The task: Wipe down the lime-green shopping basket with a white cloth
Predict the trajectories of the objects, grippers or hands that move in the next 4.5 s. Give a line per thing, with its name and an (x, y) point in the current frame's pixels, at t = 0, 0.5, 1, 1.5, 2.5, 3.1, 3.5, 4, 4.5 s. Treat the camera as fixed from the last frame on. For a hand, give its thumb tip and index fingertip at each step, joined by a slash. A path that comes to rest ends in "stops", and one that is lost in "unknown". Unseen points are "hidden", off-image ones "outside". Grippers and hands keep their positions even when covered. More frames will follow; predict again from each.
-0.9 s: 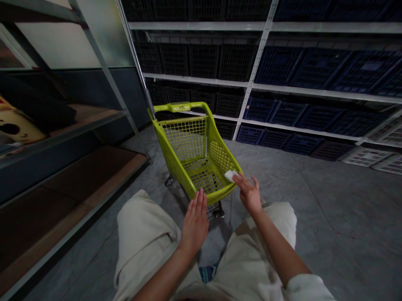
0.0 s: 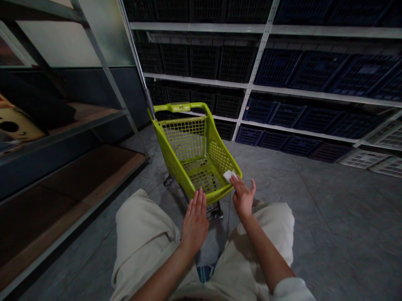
white cloth: (229, 176) (235, 173) (212, 183) (204, 186) (233, 174) (229, 177) (207, 186) (223, 180) (218, 184)
right hand: (238, 193)/(229, 179) (246, 190)/(235, 176) (225, 202)/(213, 189) (213, 207)/(203, 191) (244, 189)/(233, 175) (241, 190)/(230, 178) (212, 202)/(204, 190) (236, 190)/(225, 178) (228, 190)/(220, 184)

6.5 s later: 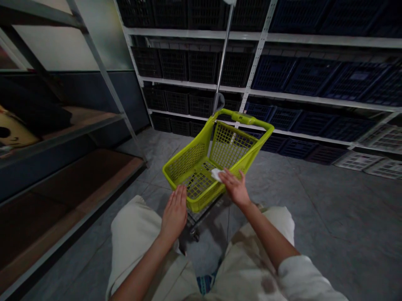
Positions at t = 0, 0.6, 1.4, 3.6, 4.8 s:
lime-green wheeled shopping basket: (214, 160) (235, 161) (242, 163) stops
white cloth: (217, 175) (229, 181) (246, 179) (251, 177) (250, 176)
left hand: (183, 206)/(187, 185) (205, 212)/(210, 192) (206, 215)/(209, 196) unknown
right hand: (226, 184)/(217, 176) (240, 194)/(230, 183) (257, 190)/(249, 179) (259, 189)/(251, 177) (256, 190)/(248, 177)

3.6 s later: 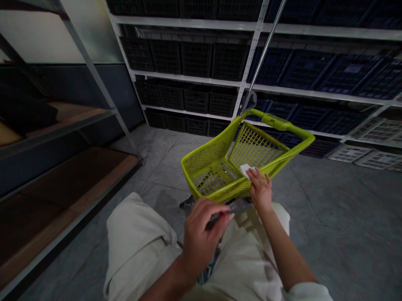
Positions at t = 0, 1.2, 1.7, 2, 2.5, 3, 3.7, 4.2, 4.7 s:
white cloth: (246, 171) (245, 170) (241, 171) (215, 184) (222, 181) (229, 178) (218, 184) stops
right hand: (254, 183)/(246, 171) (251, 184)/(243, 171) (249, 183)/(240, 173) (229, 198)/(216, 186) (235, 197)/(224, 181) (239, 195)/(228, 178) (228, 201)/(216, 187) (232, 199)/(221, 185) (232, 198)/(221, 185)

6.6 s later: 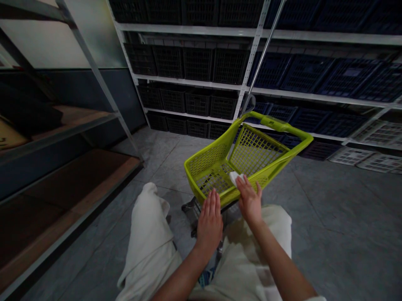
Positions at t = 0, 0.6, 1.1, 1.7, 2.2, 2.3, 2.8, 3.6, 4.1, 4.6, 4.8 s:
white cloth: (236, 178) (220, 186) (224, 185) (220, 186) (220, 187) (225, 184) (223, 184) (234, 178) (236, 177) (238, 176) (220, 186)
right hand: (244, 195)/(234, 180) (233, 203)/(221, 188) (235, 201)/(224, 186) (233, 204)/(220, 189) (232, 205)/(219, 190) (240, 199)/(227, 186) (239, 199)/(226, 186) (242, 195)/(232, 180) (244, 195)/(234, 179) (246, 194)/(237, 179) (234, 203)/(221, 189)

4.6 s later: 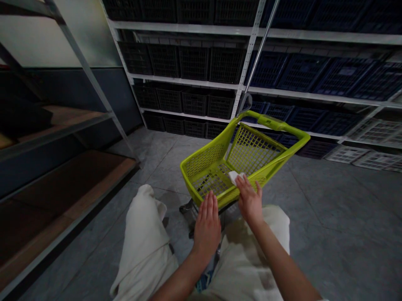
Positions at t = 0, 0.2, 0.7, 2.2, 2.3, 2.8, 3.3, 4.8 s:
white cloth: (235, 176) (216, 188) (216, 187) (216, 189) (228, 181) (229, 180) (235, 177) (216, 187)
right hand: (243, 195)/(233, 180) (230, 204)/(217, 191) (230, 204)/(217, 190) (231, 204)/(218, 191) (240, 196)/(228, 184) (241, 195)/(229, 182) (245, 193)/(234, 180) (225, 205)/(214, 192)

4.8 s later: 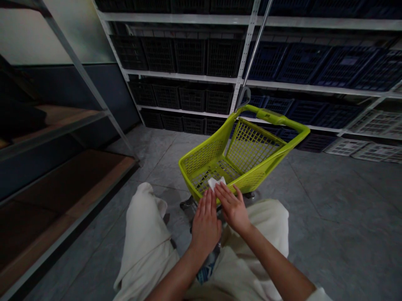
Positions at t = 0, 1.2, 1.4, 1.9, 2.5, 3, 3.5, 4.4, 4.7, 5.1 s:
lime-green wheeled shopping basket: (233, 154) (232, 154) (231, 155) (226, 162) (220, 166) stops
white cloth: (215, 183) (216, 182) (236, 172) (227, 176) (219, 183) (275, 152) (265, 155) (259, 155) (229, 168) (237, 164)
left hand: (216, 218)/(214, 193) (212, 217)/(212, 193) (209, 217)/(210, 193) (195, 219)/(198, 198) (219, 211)/(219, 184) (225, 203)/(236, 188) (227, 206)/(227, 186) (222, 198)/(225, 181) stops
right hand: (225, 201)/(214, 188) (229, 200)/(216, 185) (246, 187)/(235, 175) (239, 191)/(230, 178) (229, 202)/(217, 187) (281, 171)/(273, 155) (275, 173)/(264, 159) (263, 174)/(254, 158) (243, 183)/(229, 171) (247, 180)/(235, 166)

